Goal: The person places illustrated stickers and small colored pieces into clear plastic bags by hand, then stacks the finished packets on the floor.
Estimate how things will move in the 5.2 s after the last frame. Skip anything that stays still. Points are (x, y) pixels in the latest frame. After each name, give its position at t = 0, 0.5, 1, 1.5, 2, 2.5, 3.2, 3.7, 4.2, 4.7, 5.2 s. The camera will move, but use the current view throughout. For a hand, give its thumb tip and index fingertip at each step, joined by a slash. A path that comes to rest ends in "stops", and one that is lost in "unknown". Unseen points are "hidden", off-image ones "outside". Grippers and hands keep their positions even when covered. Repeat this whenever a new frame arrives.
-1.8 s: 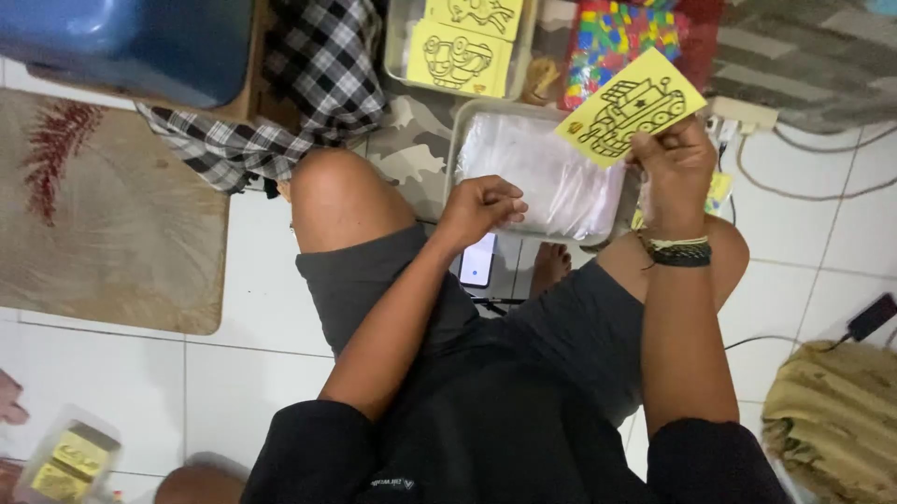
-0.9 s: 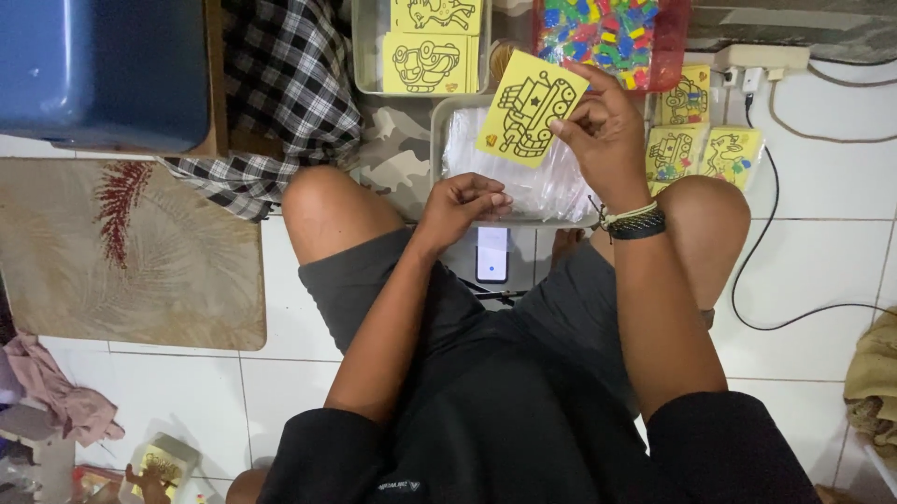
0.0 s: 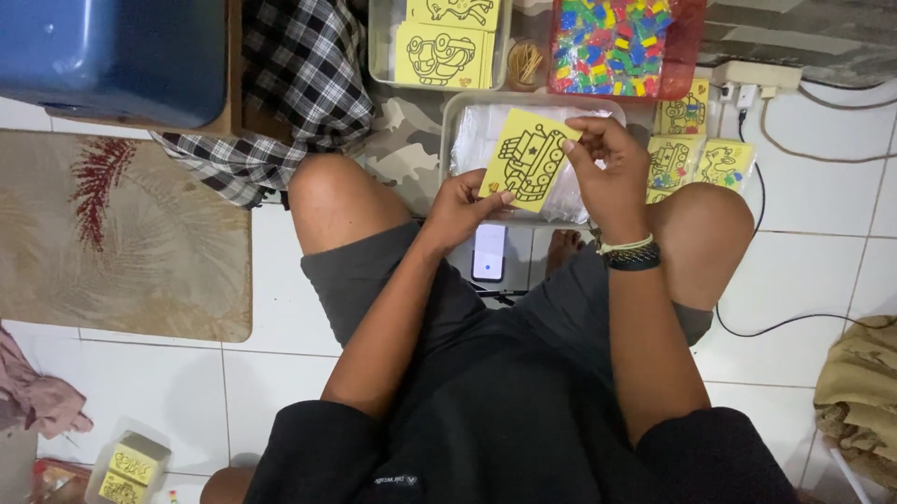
yellow tank sticker card: (528, 161) (508, 192) (500, 210) (510, 200) (505, 184) (502, 186) (503, 198) stops
clear plastic bag: (492, 220) (497, 218) (502, 206) (517, 182) (510, 167) (507, 170) (509, 188) (508, 188) (510, 192) (509, 187) (509, 184)
strip of small colored pieces: hidden hidden hidden hidden hidden (589, 31) (553, 176) (546, 148) (526, 170) (518, 180) (513, 186)
left hand: (510, 197)/(509, 183) (513, 199)/(505, 195) (512, 195)/(513, 181) (516, 194)/(515, 179) (506, 175)/(504, 172) (503, 176)/(501, 170) (506, 197)/(510, 182) (504, 195)/(508, 182) (509, 200)/(512, 184) (510, 192)/(507, 178) (508, 190)/(504, 177)
right hand: (566, 144)/(571, 123) (538, 170)/(538, 155) (528, 182)/(533, 160) (558, 138)/(554, 126) (599, 53)/(588, 21) (599, 30)/(595, 24) (555, 176)/(560, 172) (551, 141)/(547, 140) (536, 165)/(530, 157) (526, 172)/(520, 159) (529, 165)/(525, 165)

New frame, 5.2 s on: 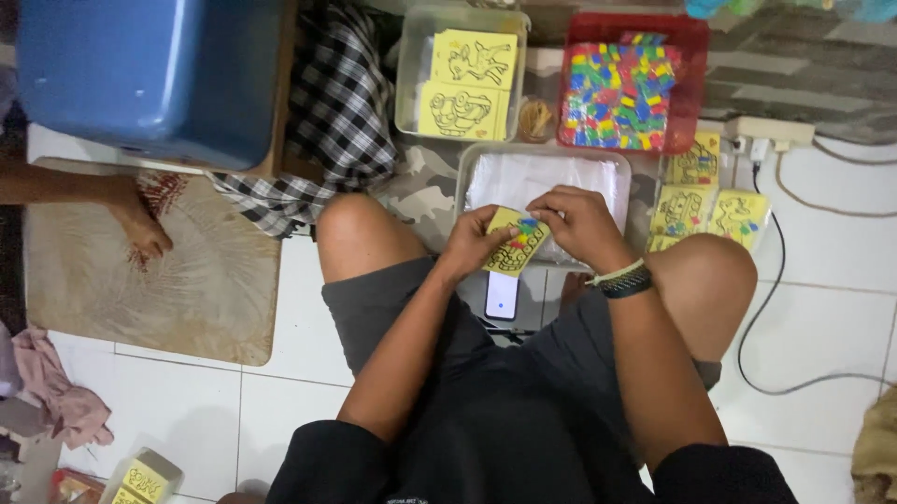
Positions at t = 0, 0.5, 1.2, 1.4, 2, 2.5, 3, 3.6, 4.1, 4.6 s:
yellow tank sticker card: (514, 241) (515, 235) (516, 232) (510, 228) (490, 216) (514, 227) (524, 236) (519, 235) stops
clear plastic bag: (519, 230) (519, 223) (520, 218) (511, 215) (488, 202) (515, 215) (528, 225) (521, 225) (519, 218) (521, 216)
strip of small colored pieces: (521, 232) (523, 233) (532, 247) (524, 242) (506, 227) (527, 241) (536, 248) (534, 245) stops
small wooden stick: hidden hidden hidden hidden (528, 123) (599, 154) (575, 177) (539, 206) hidden hidden
left hand: (519, 236)/(515, 223) (508, 221)/(510, 217) (511, 226)/(511, 217) (503, 223)/(502, 216) (480, 210)/(478, 206) (508, 220)/(506, 215) (517, 232)/(520, 224) (516, 231)/(517, 222) (511, 226)/(511, 218) (509, 226)/(510, 216)
right hand: (537, 214)/(532, 214) (543, 205)/(547, 197) (543, 201)/(542, 193) (563, 160)/(558, 146) (524, 147)/(522, 135) (600, 156)/(607, 142) (576, 173)/(586, 159) (546, 205)/(545, 198) (553, 189)/(576, 153) (554, 189)/(553, 186)

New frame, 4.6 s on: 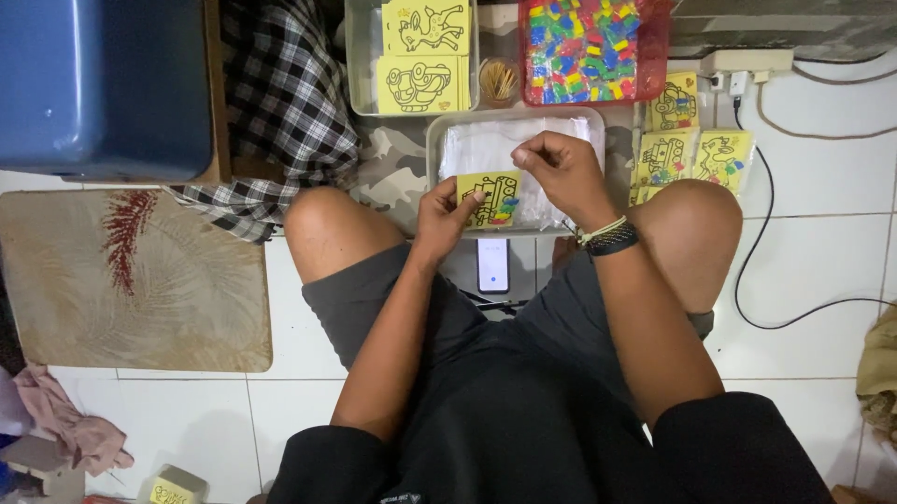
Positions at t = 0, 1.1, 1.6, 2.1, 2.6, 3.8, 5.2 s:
yellow tank sticker card: (488, 200) (483, 200) (482, 200) (480, 196) (478, 198) (473, 173) (728, 154)
clear plastic bag: (488, 186) (483, 196) (481, 197) (479, 195) (478, 198) (473, 173) (728, 154)
strip of small colored pieces: (505, 210) (500, 208) (498, 211) (496, 202) (496, 207) (499, 186) (741, 170)
left hand: (479, 198)/(478, 187) (449, 176)/(445, 155) (472, 194)/(466, 167) (473, 189)/(464, 166) (461, 180)/(461, 178) (450, 168)/(443, 162) (499, 222)/(497, 185)
right hand: (517, 153)/(516, 151) (508, 169)/(505, 177) (509, 162)/(517, 133) (504, 178)/(500, 162) (502, 178)/(506, 170) (502, 173)/(503, 152) (750, 163)/(760, 158)

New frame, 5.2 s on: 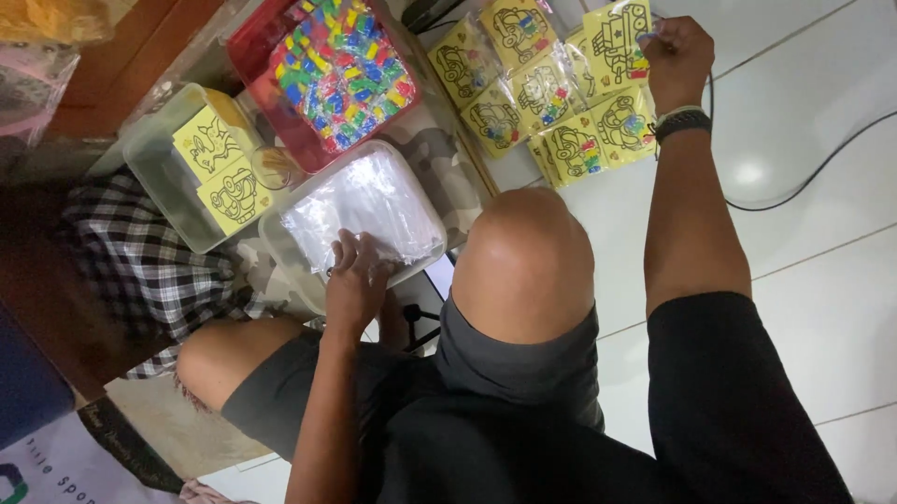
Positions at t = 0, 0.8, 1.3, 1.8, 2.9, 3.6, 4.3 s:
clear plastic bag: hidden hidden (335, 257) (331, 292) (344, 298) (344, 313) (376, 319)
left hand: (387, 270)/(369, 236) (385, 260)/(373, 236) (336, 273)/(336, 257) (325, 293)/(321, 280) (347, 308)/(343, 290) (324, 306)/(323, 291) (369, 295)/(372, 287)
right hand: (647, 40)/(654, 29) (580, 168)/(576, 168) (567, 205)/(553, 186) (324, 299)/(334, 277) (334, 266)/(332, 264) (344, 289)/(340, 280) (263, 260)/(250, 251)

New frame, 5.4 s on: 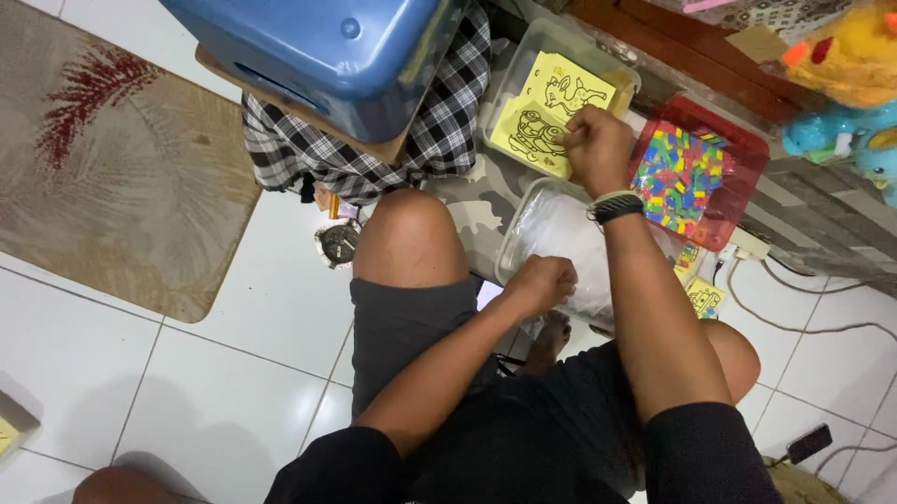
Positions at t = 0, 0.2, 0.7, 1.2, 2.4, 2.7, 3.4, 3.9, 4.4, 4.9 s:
clear plastic bag: (558, 302) (550, 290) (562, 292) (578, 299) (571, 294) (568, 296) (585, 302) (581, 286) (582, 245) (644, 228)
yellow car sticker card: (540, 136) (579, 132) (691, 223) (655, 225) (626, 231) (598, 242) (575, 269) (559, 280) (553, 257) (602, 245)
left hand: (569, 287)/(571, 284) (561, 275)/(567, 269) (578, 272)/(580, 267) (591, 281)/(592, 275) (587, 282)/(591, 271) (593, 280)/(590, 271) (593, 284)/(582, 278) (590, 272)/(589, 262) (584, 245)/(573, 238) (610, 180)/(629, 179)
right hand: (565, 135)/(566, 134) (611, 149)/(627, 143) (686, 261)/(763, 227) (683, 259)/(739, 232) (653, 261)/(690, 225) (652, 256)/(663, 233) (626, 269)/(634, 255) (605, 272)/(621, 243) (585, 278)/(602, 291) (645, 266)/(662, 286)

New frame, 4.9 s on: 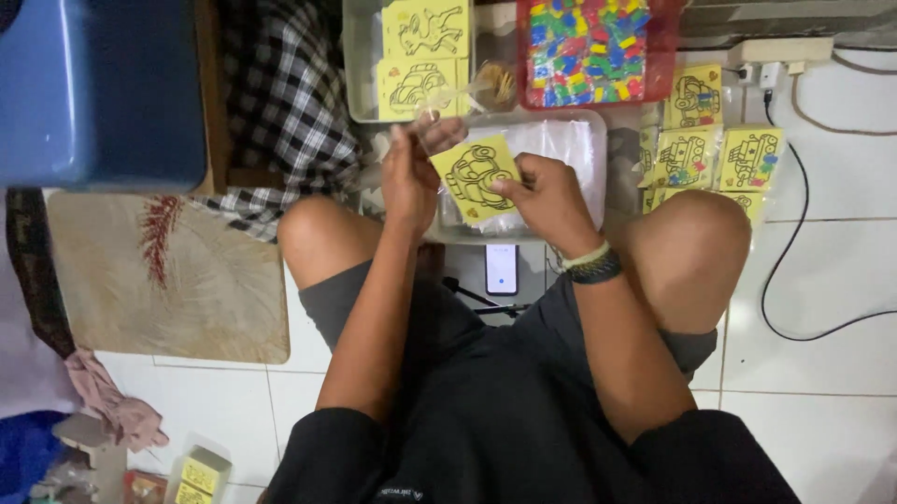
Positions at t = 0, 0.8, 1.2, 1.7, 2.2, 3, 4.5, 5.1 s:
clear plastic bag: (467, 151) (642, 84) (631, 88) (623, 83) (621, 86) (515, 179) (497, 181) (555, 133)
yellow car sticker card: (479, 179) (641, 116) (629, 121) (621, 116) (617, 117) (538, 184) (513, 191) (556, 149)
strip of small colored pieces: hidden hidden hidden outside outside (509, 108) (494, 171) (552, 170)
left hand: (392, 129)/(434, 112) (530, 52)/(545, 34) (545, 51)/(544, 28) (548, 18)/(543, 14) outside/(532, 3) (477, 113)/(472, 102) (488, 144)/(488, 147) (517, 79)/(518, 74)
right hand: (492, 186)/(521, 197) (655, 136)/(672, 145) (644, 137)/(657, 150) (636, 133)/(648, 142) (629, 136)/(645, 152) (559, 193)/(571, 199) (531, 200)/(532, 189) (570, 167)/(574, 157)

